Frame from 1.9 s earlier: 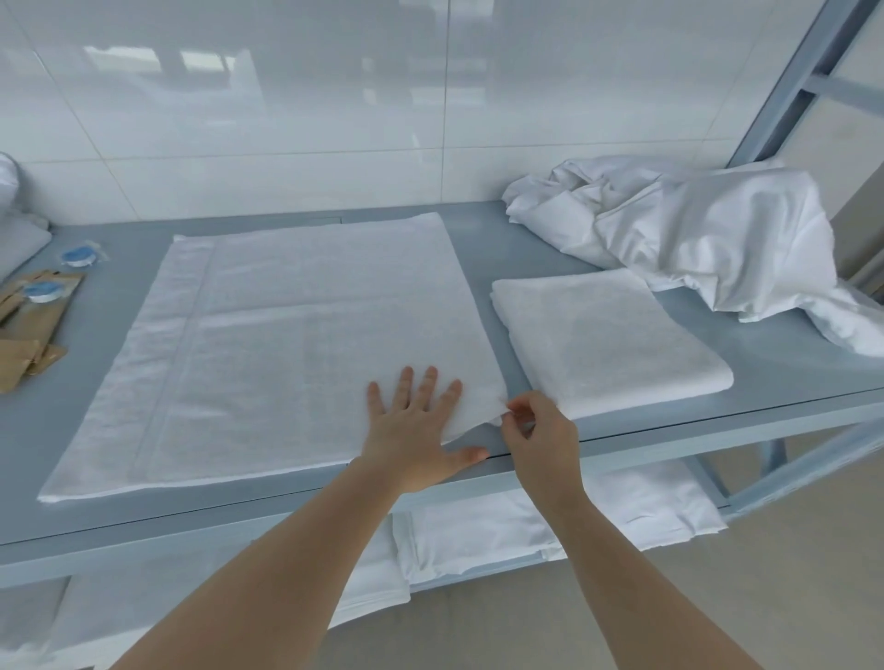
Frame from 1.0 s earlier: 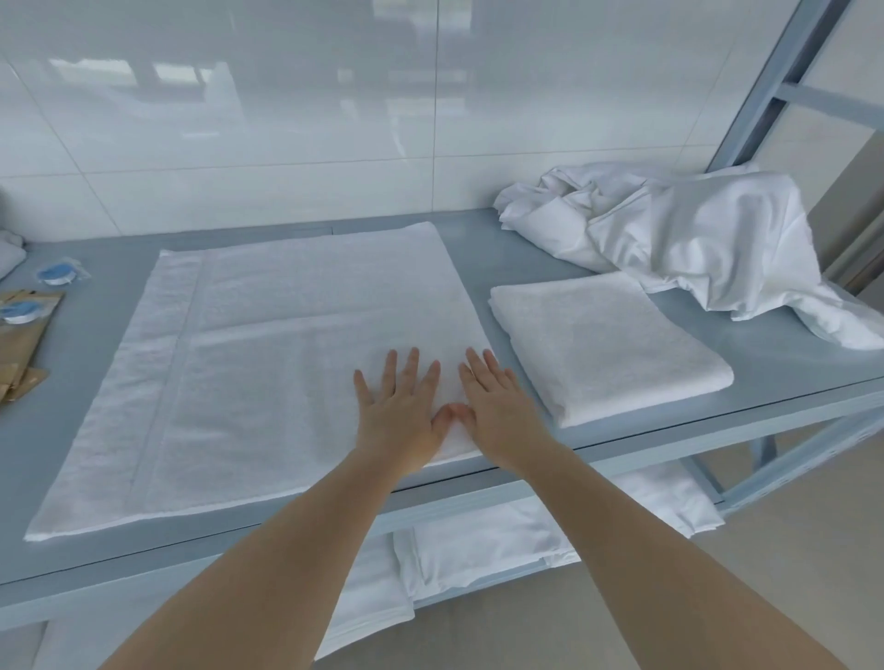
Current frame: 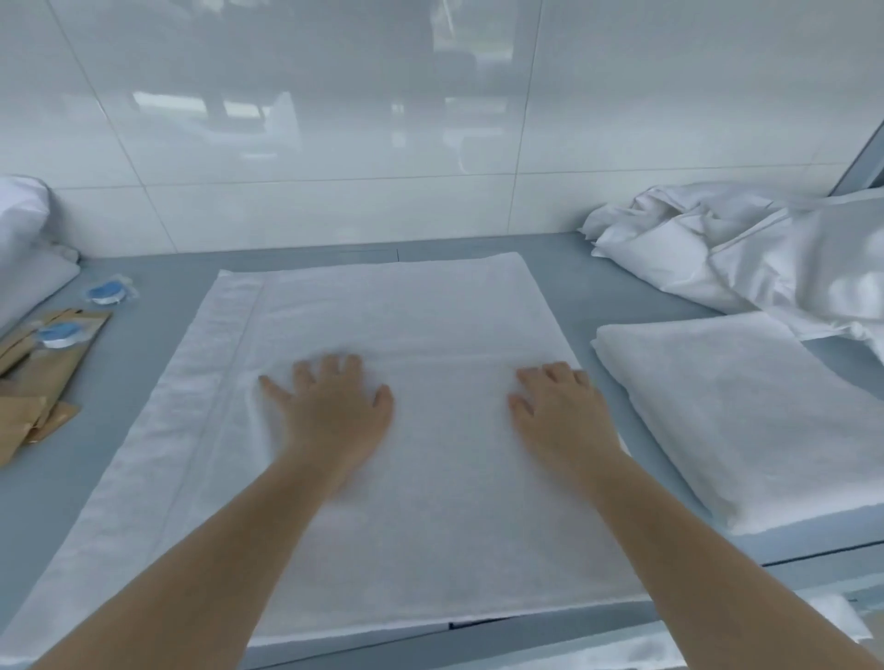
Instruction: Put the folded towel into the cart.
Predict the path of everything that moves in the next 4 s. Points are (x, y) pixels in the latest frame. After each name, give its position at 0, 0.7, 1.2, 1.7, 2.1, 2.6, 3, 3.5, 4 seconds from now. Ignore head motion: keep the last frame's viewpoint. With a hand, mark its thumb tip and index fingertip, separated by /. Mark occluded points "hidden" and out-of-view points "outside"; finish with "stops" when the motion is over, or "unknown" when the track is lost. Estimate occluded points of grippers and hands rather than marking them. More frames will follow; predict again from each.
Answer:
white towel: (376, 421) (372, 407) (380, 390) (383, 392) (386, 387) (379, 397) (372, 412) (370, 427) (375, 420)
left hand: (379, 386)/(352, 358) (364, 342)/(342, 312) (431, 286)/(414, 261) (377, 300)/(363, 274) (366, 330)/(362, 301) (289, 379)/(277, 340) (210, 431)/(192, 387) (221, 551)/(186, 479) (309, 398)/(306, 358)
right hand: (522, 388)/(530, 371) (490, 328)/(504, 315) (473, 310)/(489, 285) (472, 309)/(487, 285) (385, 328)/(381, 300) (355, 362)/(356, 332) (338, 400)/(348, 364) (348, 507)/(369, 438) (314, 402)/(314, 366)

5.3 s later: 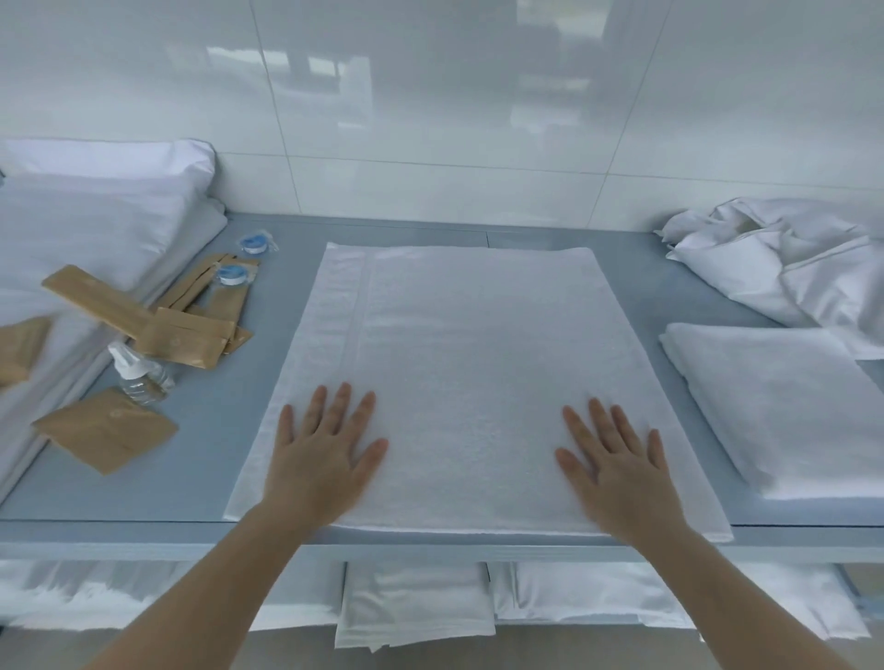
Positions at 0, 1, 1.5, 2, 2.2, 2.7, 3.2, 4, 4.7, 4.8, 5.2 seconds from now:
white towel: (470, 373) (487, 434) (542, 493) (492, 409) (471, 415) (460, 425) (453, 419) (448, 420) (454, 417) (461, 418) (462, 412)
left hand: (380, 437)/(366, 385) (267, 575)/(262, 583) (135, 556)/(194, 469) (294, 292)/(260, 312) (333, 317)/(312, 325) (329, 343)/(324, 351) (344, 327)/(338, 337) (481, 316)/(468, 324) (463, 318)/(434, 324) (427, 324)/(396, 326) (320, 338)/(297, 344)
right hand: (567, 450)/(573, 401) (721, 562)/(711, 549) (883, 438)/(848, 423) (647, 274)/(678, 294) (562, 304)/(586, 304) (394, 345)/(407, 340) (439, 335)/(456, 328) (564, 333)/(588, 332) (559, 323)/(570, 316) (521, 327)/(534, 318) (349, 337)/(359, 330)

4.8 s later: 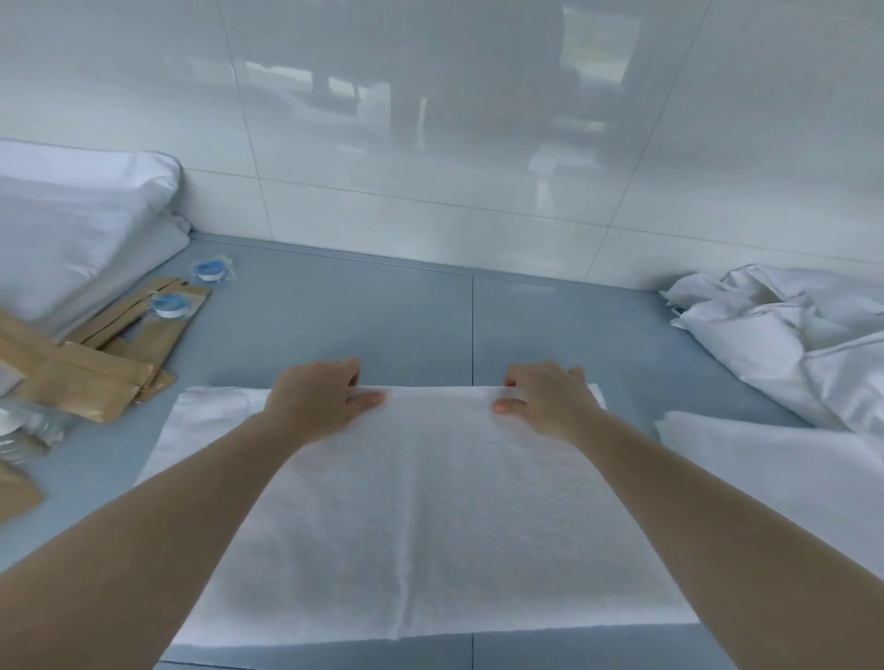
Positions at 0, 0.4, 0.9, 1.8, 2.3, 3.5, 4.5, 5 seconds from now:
white towel: (407, 504) (407, 500) (386, 494) (399, 493) (404, 502) (416, 506) (466, 517) (427, 525)
left hand: (380, 385)/(344, 384) (251, 392)/(221, 398) (230, 368)/(233, 352) (349, 458)/(362, 423) (401, 510)/(400, 467) (424, 526)/(403, 456) (299, 455)/(249, 419) (329, 425)/(317, 369)
right hand: (492, 398)/(510, 387) (284, 395)/(302, 386) (298, 379)/(307, 362) (408, 453)/(401, 423) (419, 499)/(421, 450) (409, 475)/(402, 439) (390, 480)/(442, 434) (342, 407)/(336, 372)

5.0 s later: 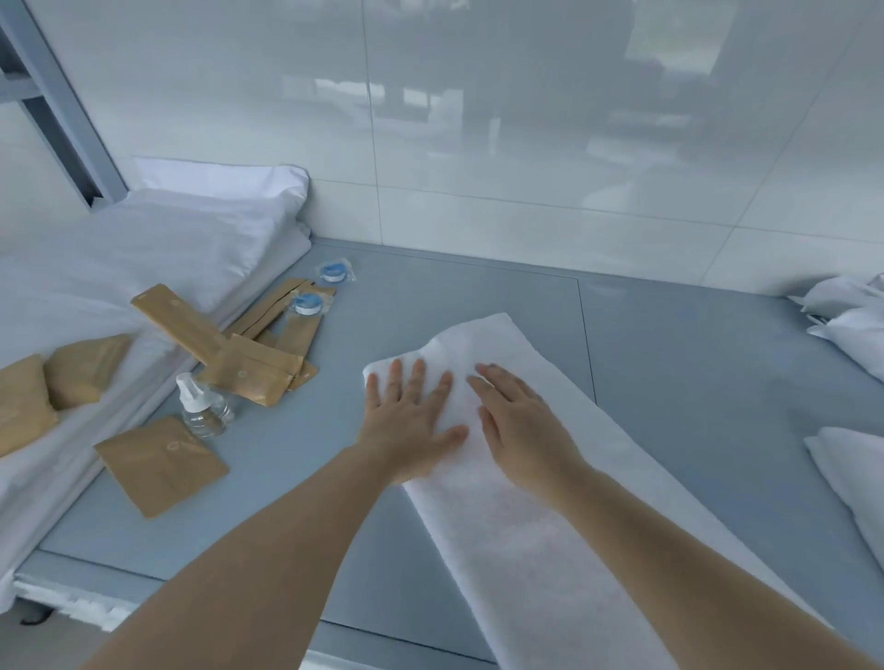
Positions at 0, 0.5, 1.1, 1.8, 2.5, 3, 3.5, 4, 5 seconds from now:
white towel: (566, 525) (527, 501) (509, 491) (519, 508) (516, 468) (521, 439) (528, 443) (536, 445) (544, 472)
left hand: (460, 420)/(444, 366) (454, 373)/(434, 332) (464, 363)/(463, 328) (486, 456)/(458, 401) (494, 401)/(477, 358) (487, 444)/(473, 394) (477, 455)/(470, 436) (498, 525)/(486, 466) (449, 659)/(505, 572)
right hand: (481, 403)/(471, 369) (520, 350)/(527, 323) (478, 425)/(475, 380) (494, 428)/(491, 389) (502, 454)/(512, 406) (504, 418)/(512, 378) (514, 500)/(517, 444) (513, 519)/(513, 455) outside/(610, 602)

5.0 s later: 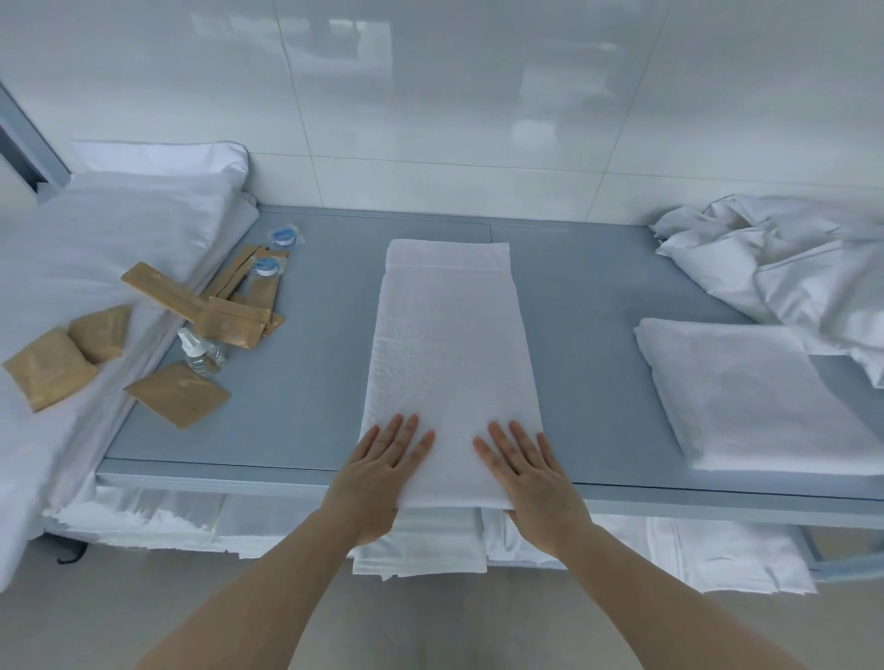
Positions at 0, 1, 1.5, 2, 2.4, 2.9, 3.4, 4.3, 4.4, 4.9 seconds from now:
white towel: (449, 366) (437, 425) (443, 395) (442, 422) (444, 414) (445, 388) (450, 384) (448, 388) stops
left hand: (398, 484)/(424, 425) (321, 417)/(320, 440) (349, 288)/(327, 323) (378, 383)/(382, 385) (369, 376)/(374, 382) (367, 374)/(375, 395) (366, 381)/(377, 393) (434, 400)/(418, 357) (433, 400)/(415, 357) (440, 351)/(437, 328)
right hand: (515, 487)/(486, 432) (568, 443)/(577, 464) (556, 322)/(575, 356) (510, 401)/(508, 399) (514, 393)/(517, 406) (512, 407)/(516, 418) (527, 390)/(522, 398) (455, 393)/(464, 359) (471, 387)/(485, 356) (448, 354)/(448, 329)

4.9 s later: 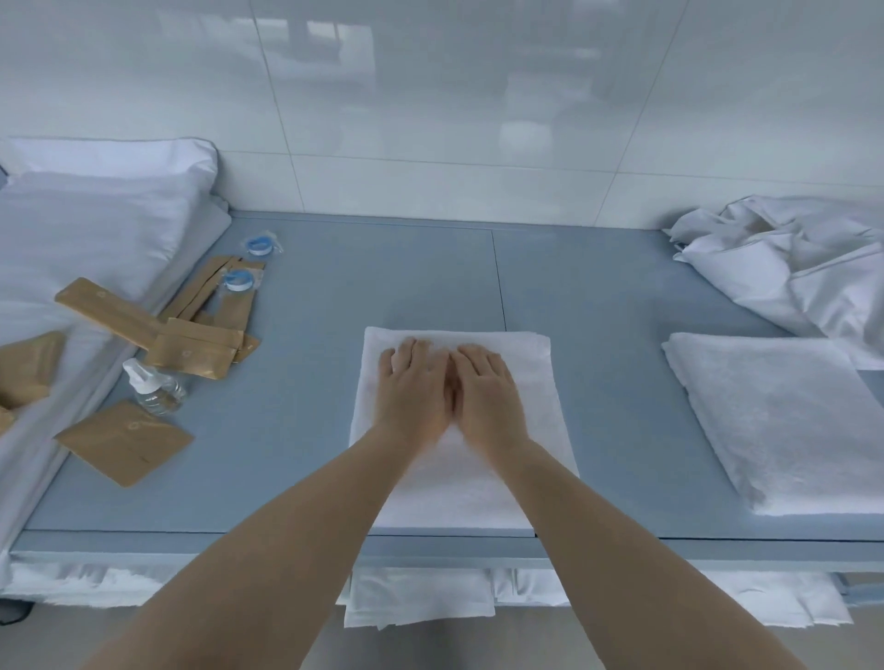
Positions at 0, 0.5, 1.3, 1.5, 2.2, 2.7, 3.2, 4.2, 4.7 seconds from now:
white towel: (463, 426) (450, 421) (463, 463) (464, 492) (447, 570) (483, 591) (705, 485) (808, 410) (792, 403)
left hand: (447, 377)/(442, 350) (422, 358)/(392, 326) (405, 453)/(387, 424) (402, 477)/(386, 443) (371, 549)/(371, 506) (381, 550)/(407, 507) (601, 447)/(620, 405) (740, 406)/(726, 373) (717, 400)/(700, 370)
right hand: (456, 381)/(454, 351) (479, 357)/(494, 327) (515, 453)/(518, 425) (524, 482)/(524, 446) (525, 572)/(528, 527) (574, 576)/(563, 523) (802, 475)/(782, 426) (875, 408)/(859, 375) (863, 388)/(840, 358)

